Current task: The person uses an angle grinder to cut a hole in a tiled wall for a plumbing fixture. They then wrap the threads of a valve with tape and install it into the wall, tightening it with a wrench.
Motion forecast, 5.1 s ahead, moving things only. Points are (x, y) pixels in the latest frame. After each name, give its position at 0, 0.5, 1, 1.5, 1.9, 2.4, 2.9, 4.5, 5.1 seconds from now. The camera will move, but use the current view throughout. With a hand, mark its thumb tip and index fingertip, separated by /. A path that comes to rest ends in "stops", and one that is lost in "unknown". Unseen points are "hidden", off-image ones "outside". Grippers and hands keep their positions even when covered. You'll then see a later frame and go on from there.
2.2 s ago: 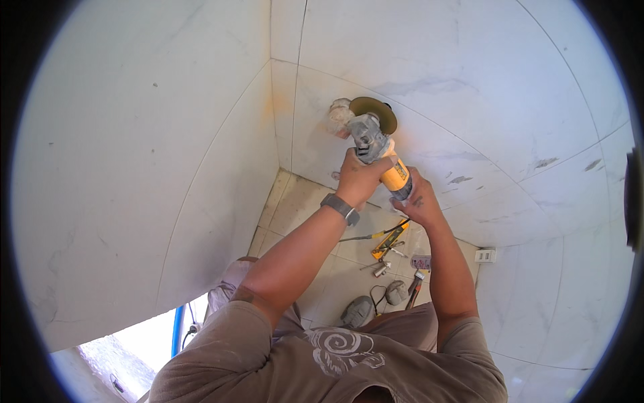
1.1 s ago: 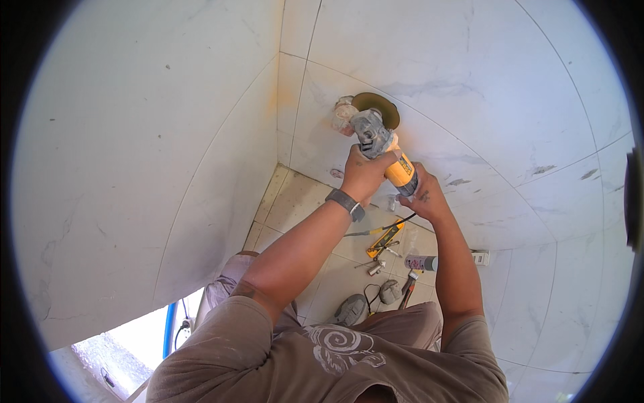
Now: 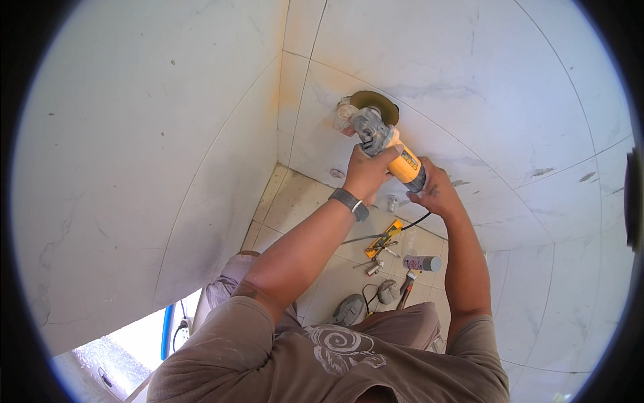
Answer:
yellow and grey angle grinder: (387, 145) (388, 145) (366, 184) (343, 155) (344, 152) (347, 151) (346, 150) (347, 153) (351, 153)
left hand: (400, 147)/(389, 143) (401, 151)/(389, 147) (382, 190)/(361, 182) (360, 164)/(338, 156) (362, 162)/(340, 152) (362, 163)/(340, 152) (362, 163)/(340, 152) (361, 170)/(336, 158) (365, 170)/(339, 157)
right hand: (410, 195)/(414, 164) (410, 199)/(415, 170) (366, 233)/(379, 208) (338, 198)/(356, 182) (338, 195)/(356, 180) (338, 194)/(356, 181) (338, 194)/(355, 181) (330, 196)/(349, 183) (330, 194)/(350, 181)

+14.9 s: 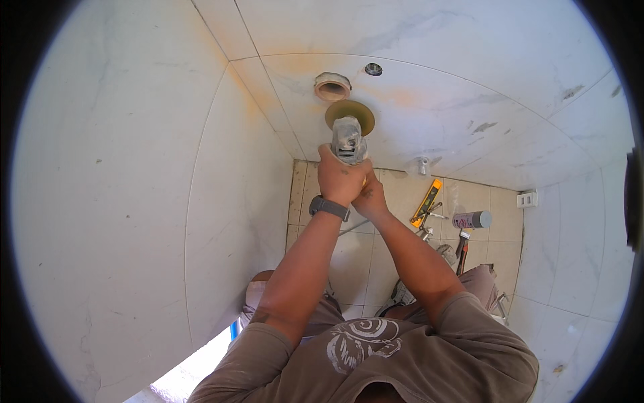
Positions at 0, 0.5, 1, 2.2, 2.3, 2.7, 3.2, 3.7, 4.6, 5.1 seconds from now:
yellow and grey angle grinder: (349, 144) (350, 142) (347, 143) (349, 142) (347, 142) (344, 143) (336, 139) (334, 138) (345, 142) (337, 131)
left hand: (369, 160)/(336, 151) (369, 159)/(336, 151) (367, 159)/(334, 150) (368, 159)/(336, 150) (368, 159)/(336, 149) (363, 158)/(331, 150) (356, 154)/(324, 146) (353, 151)/(321, 144) (363, 157)/(332, 148) (358, 145)/(325, 136)

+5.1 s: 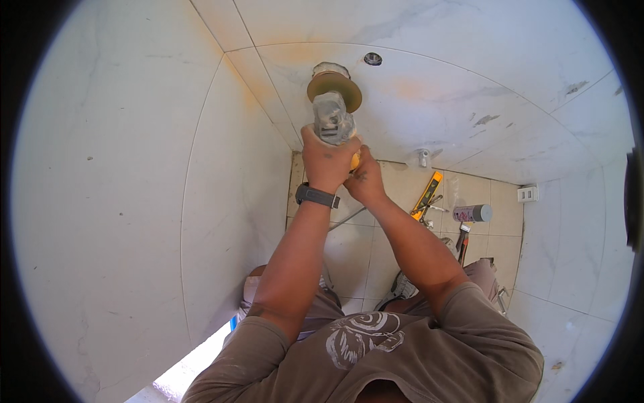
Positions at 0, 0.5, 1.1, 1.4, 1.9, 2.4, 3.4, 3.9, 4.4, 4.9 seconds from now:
yellow and grey angle grinder: (336, 123) (336, 122) (336, 122) (338, 123) (343, 126) (346, 133) (340, 136) stops
left hand: (357, 137)/(323, 127) (358, 137)/(323, 127) (359, 137)/(323, 128) (362, 138)/(326, 128) (366, 143)/(330, 133) (367, 150)/(333, 139) stops

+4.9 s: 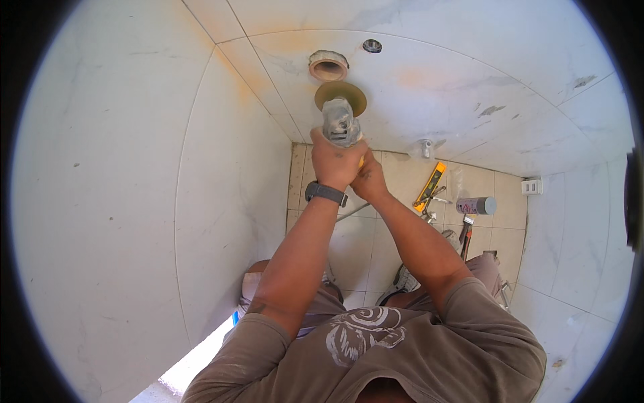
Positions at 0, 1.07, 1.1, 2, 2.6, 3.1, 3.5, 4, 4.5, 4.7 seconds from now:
yellow and grey angle grinder: (342, 127) (332, 127) (331, 124) (328, 122) (337, 127) (362, 135) (379, 181) (375, 230) (380, 246) (386, 259)
left hand: (366, 139)/(332, 131) (356, 139)/(322, 133) (355, 138)/(321, 132) (352, 134)/(318, 128) (359, 141)/(327, 132) (383, 154)/(348, 137) (408, 204)/(386, 182) (393, 244)/(388, 223) (398, 258)/(393, 239) (402, 269)/(397, 248)
right hand: (339, 172)/(354, 154) (336, 173)/(350, 154) (335, 172)/(350, 153) (333, 171)/(348, 152) (337, 175)/(353, 157) (351, 180)/(368, 161) (370, 232)/(391, 209) (375, 303)/(380, 259) (379, 312)/(380, 272) (384, 321)/(372, 288)

